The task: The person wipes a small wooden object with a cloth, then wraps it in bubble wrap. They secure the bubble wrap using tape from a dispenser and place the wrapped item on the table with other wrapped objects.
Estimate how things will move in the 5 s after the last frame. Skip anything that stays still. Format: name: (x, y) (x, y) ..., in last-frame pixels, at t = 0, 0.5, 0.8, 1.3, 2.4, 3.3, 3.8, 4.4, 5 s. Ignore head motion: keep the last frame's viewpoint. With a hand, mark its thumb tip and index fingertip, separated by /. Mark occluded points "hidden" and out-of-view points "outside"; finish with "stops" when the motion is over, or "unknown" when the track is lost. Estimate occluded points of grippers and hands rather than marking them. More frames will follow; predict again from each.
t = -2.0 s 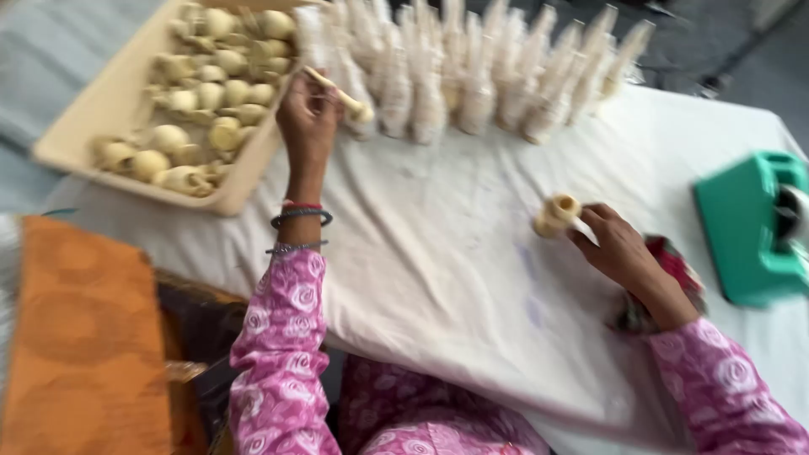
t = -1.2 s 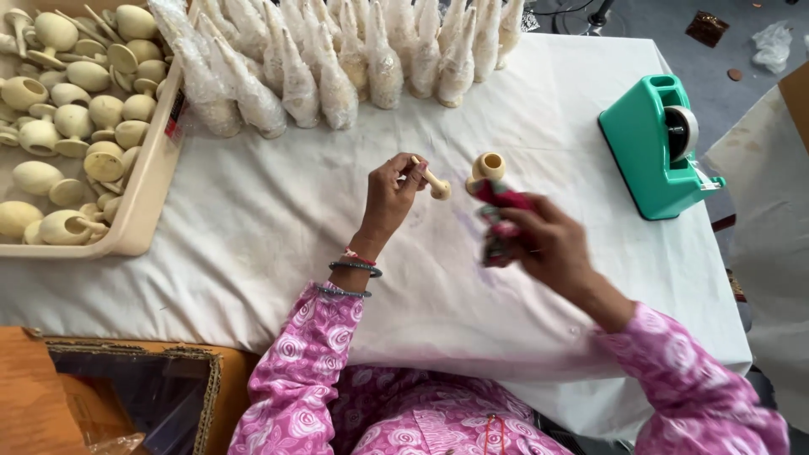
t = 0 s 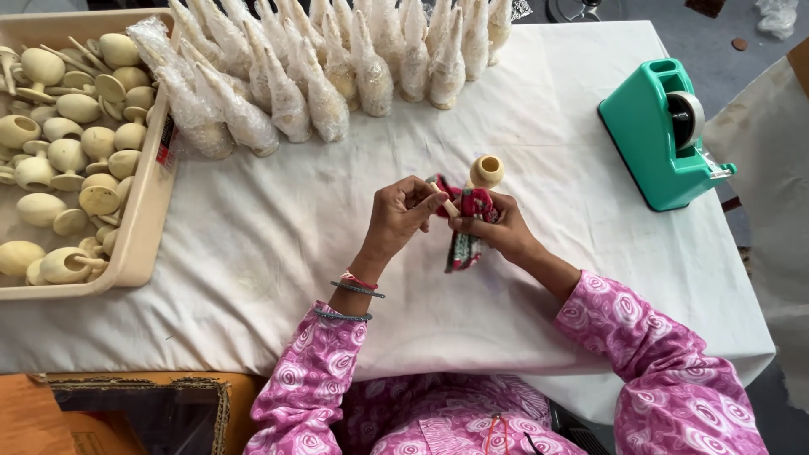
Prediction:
tapered wooden spire lid: (446, 202) (443, 198) (445, 194) (463, 162) (470, 159) (519, 153) (499, 161) (495, 161) (507, 153)
red patterned cloth: (468, 220) (473, 213) (481, 206) (492, 178) (575, 198) (578, 177) stops
left hand: (441, 196)/(438, 200) (450, 200)/(449, 196) (439, 189)/(447, 183) (467, 163)/(470, 154) (462, 151)/(470, 137) (504, 204)/(470, 142) (501, 196)/(481, 159) stops
right hand: (459, 224)/(452, 208) (463, 217)/(458, 198) (477, 200)/(472, 187) (479, 194)/(491, 154) (551, 210)/(560, 170) (513, 158)/(513, 144) (491, 165)/(493, 152) (489, 166)/(491, 154) (496, 165)/(489, 154)

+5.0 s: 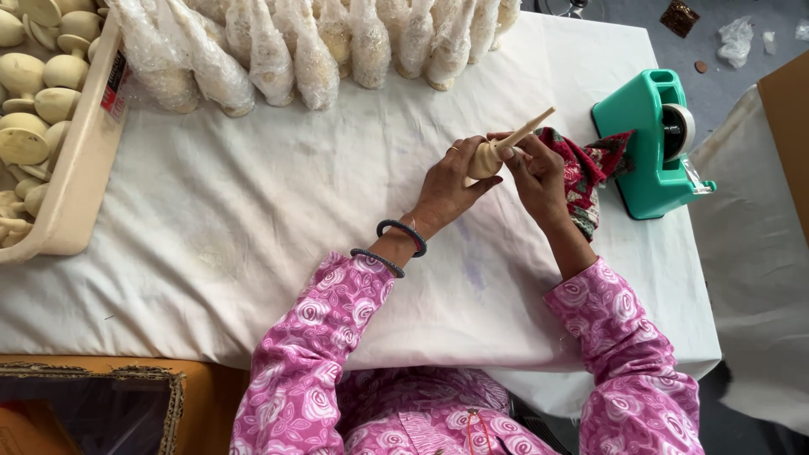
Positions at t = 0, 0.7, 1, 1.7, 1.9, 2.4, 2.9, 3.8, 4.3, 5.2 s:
tapered wooden spire lid: (516, 136) (509, 129) (514, 145) (507, 131) (513, 135) (530, 143) (535, 176) (518, 150) (526, 152) (525, 177)
wooden goblet-shaped base: (483, 162) (484, 163) (485, 175) (479, 166) (485, 178) (486, 170) (495, 192) (485, 189) (487, 183) (490, 198)
left hand: (500, 180)/(484, 139) (505, 180)/(492, 148) (507, 195)/(495, 158) (503, 183)/(487, 154) (501, 196)/(499, 175) (506, 188)/(489, 152) (492, 209)/(489, 177) (499, 211)/(512, 179) (503, 206)/(495, 176) (506, 217)/(497, 191)
right hand: (504, 148)/(496, 136) (531, 142)/(512, 115) (505, 162)/(480, 141) (498, 156)/(484, 135) (519, 148)/(488, 130) (518, 148)/(513, 130) (587, 131)/(560, 171) (545, 142)/(510, 125) (515, 156)/(508, 141) (556, 135)/(541, 171)

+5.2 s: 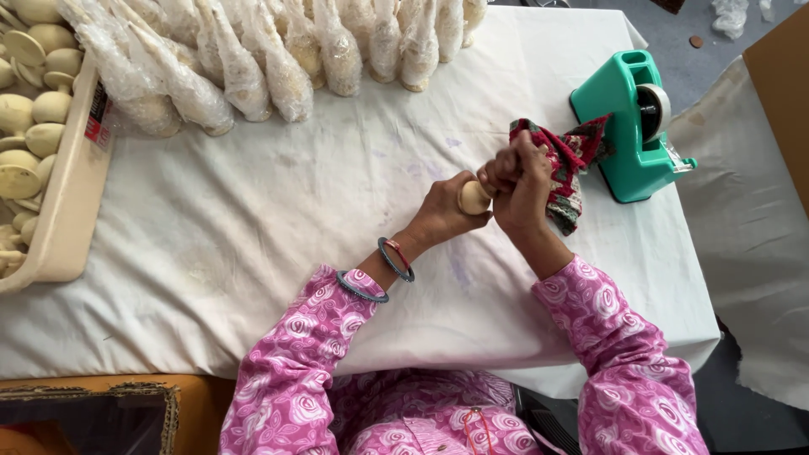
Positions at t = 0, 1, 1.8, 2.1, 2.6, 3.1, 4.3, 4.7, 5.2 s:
tapered wooden spire lid: (503, 174) (485, 155) (487, 136) (464, 117) (519, 141) (495, 115) (458, 117) (488, 136) (485, 141)
wooden goblet-shaped base: (474, 197) (457, 205) (451, 178) (449, 168) (479, 177) (463, 165) hidden (456, 180) (461, 184)
red patterned cloth: (564, 162) (470, 177) (449, 168) (493, 178) (520, 158) (480, 160) (449, 177) (474, 193) (478, 177)
left hand: (492, 215)/(480, 190) (458, 217)/(473, 206) (453, 180)/(450, 167) (468, 188)/(462, 153) (492, 190)/(480, 163) (471, 166)/(473, 153) (431, 139)/(440, 160) (438, 142)/(461, 171) (454, 159)/(458, 176)
right hand: (530, 130)/(518, 167) (478, 180)/(461, 166) (456, 188)/(454, 157) (511, 158)/(506, 138) (517, 140)/(517, 135) (484, 163)/(484, 137) (462, 196)/(455, 158) (484, 153)/(462, 146) (464, 168)/(480, 159)

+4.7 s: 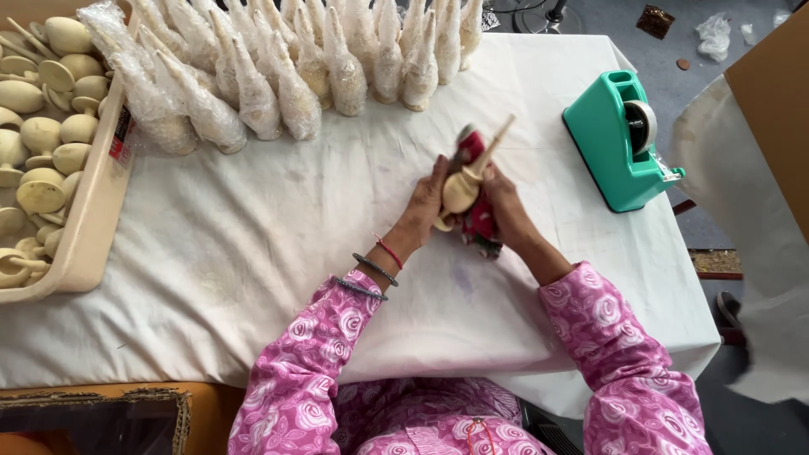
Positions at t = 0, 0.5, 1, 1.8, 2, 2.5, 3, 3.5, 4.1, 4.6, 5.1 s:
tapered wooden spire lid: (489, 149) (487, 154) (450, 130) (484, 162) (483, 159) (454, 146) (458, 151) (453, 151) (470, 161) (459, 148) (458, 145)
wooden goblet-shaped base: (460, 192) (464, 194) (440, 180) (452, 201) (456, 195) (435, 182) (444, 201) (442, 193) (448, 206) (447, 198) (443, 191)
red patterned cloth: (478, 202) (481, 185) (452, 195) (478, 210) (472, 207) (449, 202) (469, 215) (457, 212) (467, 225) (467, 224) (458, 221)
left hand: (442, 156)/(465, 184) (458, 170)/(461, 188) (415, 149)/(446, 175) (432, 154)/(463, 183) (446, 162)/(461, 185) (416, 154)/(435, 178) (424, 153)/(453, 181) (431, 157)/(442, 178) (429, 158)/(462, 177) (429, 156)/(464, 179) (424, 157)/(444, 170)
right hand: (486, 165)/(465, 159) (467, 179)/(482, 170) (452, 212)/(445, 185) (458, 194)/(459, 165) (457, 186)/(468, 166) (451, 220)/(440, 190) (445, 202)/(447, 169) (462, 201)/(460, 178) (450, 199)/(447, 178) (470, 184)/(458, 182) (458, 194)/(459, 168)

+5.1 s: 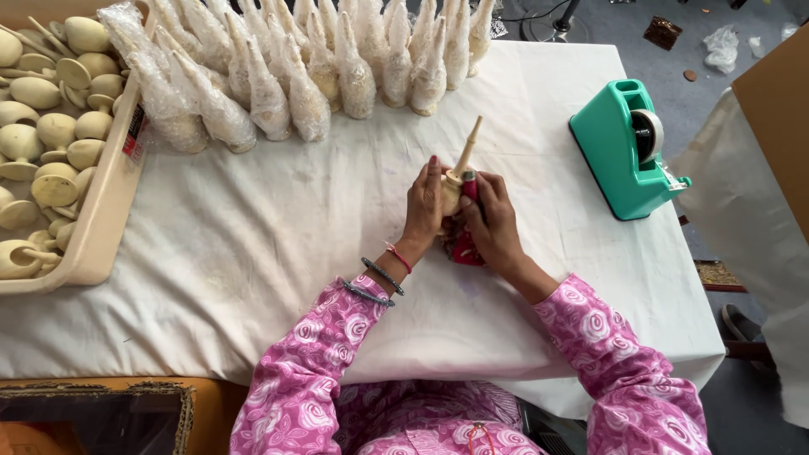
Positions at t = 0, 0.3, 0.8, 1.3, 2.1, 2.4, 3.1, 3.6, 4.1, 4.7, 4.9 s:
tapered wooden spire lid: (466, 149) (454, 143) (482, 160) (478, 156) (454, 141) (443, 137) (480, 148) (444, 140) (462, 132) (453, 120) (500, 153)
wooden goblet-shaped base: (450, 195) (443, 188) (460, 208) (461, 196) (447, 193) (440, 186) (464, 195) (445, 178) (466, 174) (461, 165) (475, 180)
red patterned cloth: (465, 225) (459, 224) (481, 237) (473, 233) (458, 231) (456, 226) (474, 232) (460, 223) (478, 228) (491, 214) (494, 214)
left hand: (433, 160)/(452, 174) (420, 159)/(441, 171) (448, 163)/(461, 167) (450, 168)/(449, 157) (419, 159)/(437, 153) (411, 156)/(431, 158) (455, 165)/(463, 164) (464, 167)/(451, 150) (481, 175)/(463, 163) (470, 172)/(459, 140) (474, 192)/(473, 149)
right hand: (465, 198)/(467, 172) (463, 214)/(450, 188) (485, 195)/(471, 185) (462, 198)/(474, 172) (450, 220)/(471, 170) (456, 217)/(450, 185) (474, 193)/(473, 181) (459, 211)/(462, 181) (469, 204)/(467, 191) (497, 168)/(502, 163) (510, 174)/(504, 158)

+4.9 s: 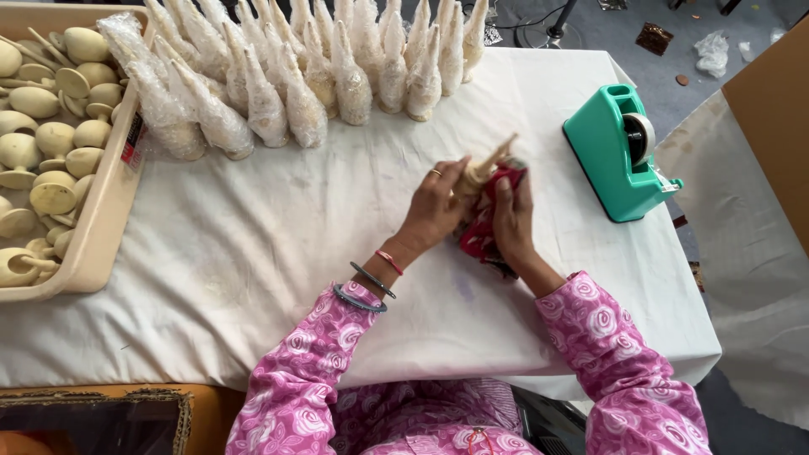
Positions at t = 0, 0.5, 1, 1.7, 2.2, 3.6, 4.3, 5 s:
tapered wooden spire lid: (494, 157) (516, 183) (475, 135) (483, 137) (512, 166) (461, 140) (464, 141) (472, 143)
wooden goblet-shaped base: (469, 183) (488, 204) (471, 180) (472, 184) (476, 189) (451, 178) (452, 171) (455, 168)
red patterned cloth: (489, 217) (498, 231) (479, 236) (478, 237) (522, 187) (565, 216) (596, 214) (596, 214)
left hand: (468, 195)/(467, 153) (487, 220)/(495, 174) (475, 188)/(468, 161) (483, 197)/(471, 163) (483, 206)/(477, 164) (467, 186)/(449, 154) (469, 191)/(441, 146) (468, 184)/(450, 149)
right hand: (504, 178)/(497, 162) (493, 180)/(487, 159) (463, 206)/(465, 183) (459, 202)/(459, 181) (556, 153)/(562, 130) (532, 199)/(559, 163) (499, 178)/(503, 153) (456, 159)/(451, 147)

